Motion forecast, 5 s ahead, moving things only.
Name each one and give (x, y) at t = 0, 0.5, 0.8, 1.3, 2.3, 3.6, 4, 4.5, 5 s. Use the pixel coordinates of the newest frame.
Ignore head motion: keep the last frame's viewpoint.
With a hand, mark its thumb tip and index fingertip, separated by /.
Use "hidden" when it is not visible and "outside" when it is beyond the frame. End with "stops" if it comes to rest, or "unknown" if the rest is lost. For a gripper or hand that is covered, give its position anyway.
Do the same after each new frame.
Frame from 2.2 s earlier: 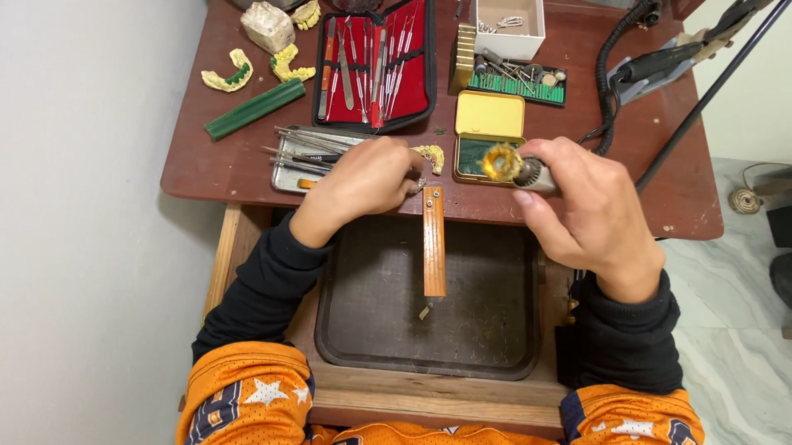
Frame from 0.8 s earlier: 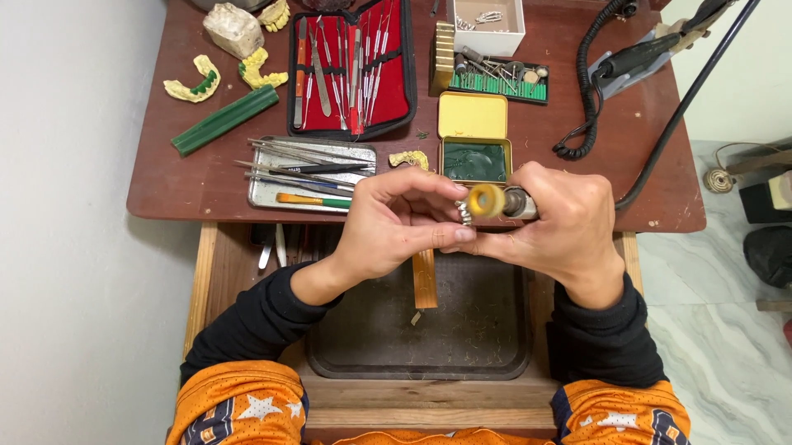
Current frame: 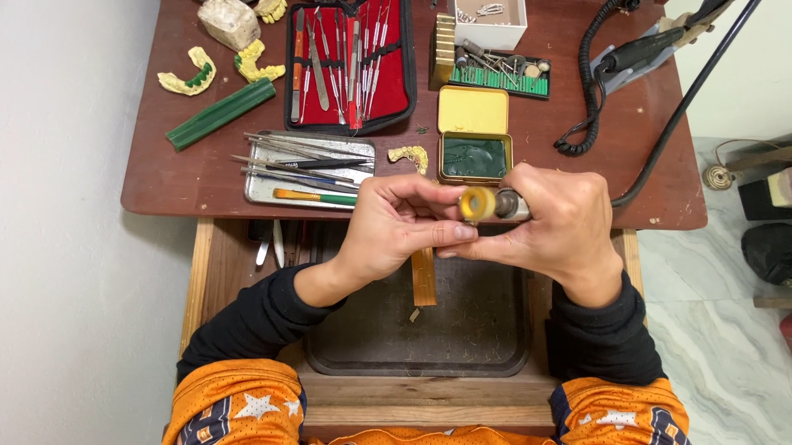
rotary handpiece with yellow polishing wheel: (507, 204) (505, 201) (507, 206) (493, 207) (501, 218) (497, 220) (507, 218) (490, 215) (498, 227)
silver dental grill: (468, 215) (468, 217) (467, 217) (461, 222) (452, 220) (449, 226) (450, 229) (457, 241) (450, 232)
left hand: (467, 240)/(463, 198) (467, 239)/(462, 200) (466, 240)/(459, 205) (466, 249)/(459, 205) (465, 234)/(447, 210) (462, 237)/(443, 216) (461, 241)/(442, 220) (467, 247)/(446, 227) (461, 244)/(441, 222)
right hand: (441, 251)/(531, 215) (439, 250)/(528, 212) (440, 253)/(530, 214) (442, 234)/(501, 210) (444, 243)/(507, 213) (433, 252)/(498, 219) (438, 244)/(503, 210) (436, 258)/(495, 218) (436, 257)/(499, 221)

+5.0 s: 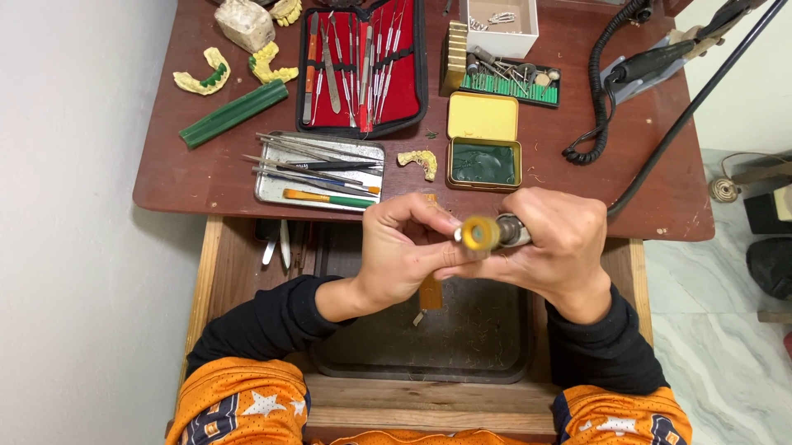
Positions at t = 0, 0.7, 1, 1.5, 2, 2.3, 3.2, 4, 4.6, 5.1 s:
rotary handpiece with yellow polishing wheel: (509, 231) (507, 234) (511, 226) (519, 233) (509, 234) (508, 236) (526, 237) (515, 235) (516, 227) (516, 226)
silver dental grill: (460, 235) (458, 234) (459, 235) (461, 239) (460, 242) (459, 243) (470, 248) (466, 234) (467, 232) (473, 239)
left hand: (471, 248)/(452, 225) (470, 246)/(451, 226) (475, 249)/(454, 227) (471, 254)/(451, 232) (473, 257)/(456, 233) (473, 256)/(456, 234) (483, 262)/(466, 243) (477, 248)/(465, 232) stops
right hand: (447, 259)/(510, 226) (443, 261)/(506, 227) (446, 254)/(512, 225) (445, 257)/(511, 224) (443, 262)/(508, 228) (443, 265)/(507, 232) (465, 238)/(518, 228) (453, 247)/(513, 230) (457, 234)/(514, 225) (470, 227)/(514, 225)

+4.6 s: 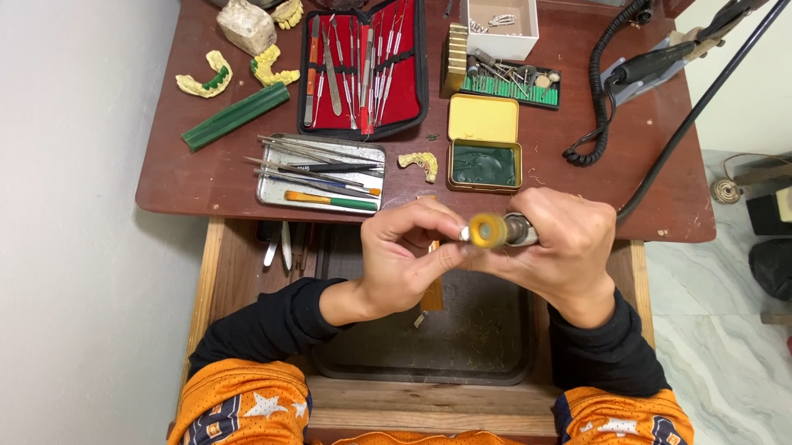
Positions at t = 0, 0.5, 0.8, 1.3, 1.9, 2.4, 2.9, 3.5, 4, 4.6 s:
left hand: (470, 246)/(461, 233) (471, 251)/(462, 235) (464, 224)/(461, 178) (466, 234)/(470, 207) (466, 233)/(470, 207) (470, 236)/(472, 209) (463, 232)/(461, 201) (464, 235)/(460, 213) (470, 237)/(448, 226) (467, 239)/(440, 231)
right hand: (458, 237)/(514, 228) (471, 230)/(514, 228) (461, 235)/(526, 218) (453, 250)/(514, 230) (458, 249)/(519, 228) (450, 255)/(515, 231) (450, 249)/(522, 225) stops

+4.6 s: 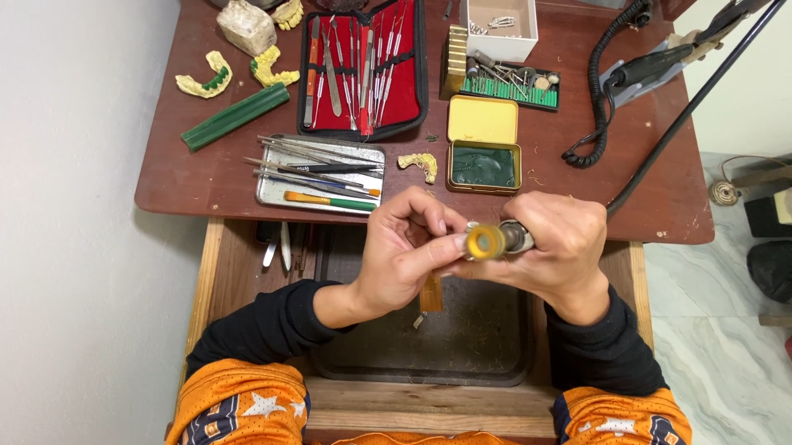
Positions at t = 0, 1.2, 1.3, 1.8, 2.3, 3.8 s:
left hand: (465, 238)/(438, 231) (465, 237)/(428, 238) (460, 236)/(424, 236) (462, 235)/(425, 236) (461, 236)/(424, 239) (461, 240)/(419, 244)

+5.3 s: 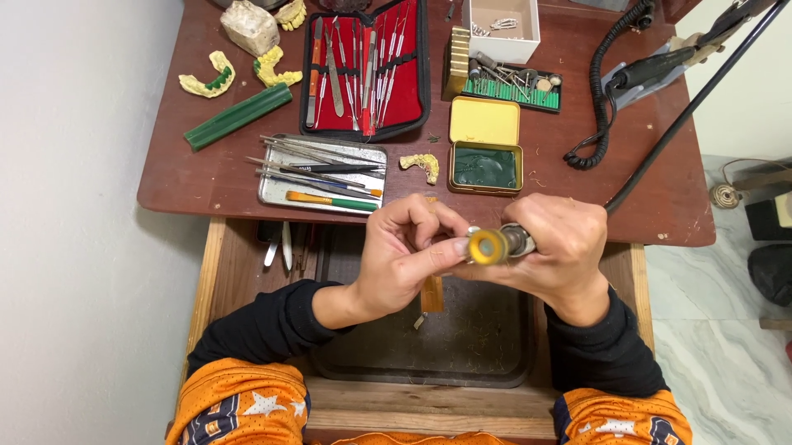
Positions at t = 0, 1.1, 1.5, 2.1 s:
left hand: (469, 240)/(422, 249) (465, 244)/(414, 256) (467, 247)/(416, 264) (474, 262)/(420, 270)
right hand: (452, 254)/(511, 235) (463, 235)/(520, 228) (471, 229)/(519, 232) (463, 249)/(524, 232)

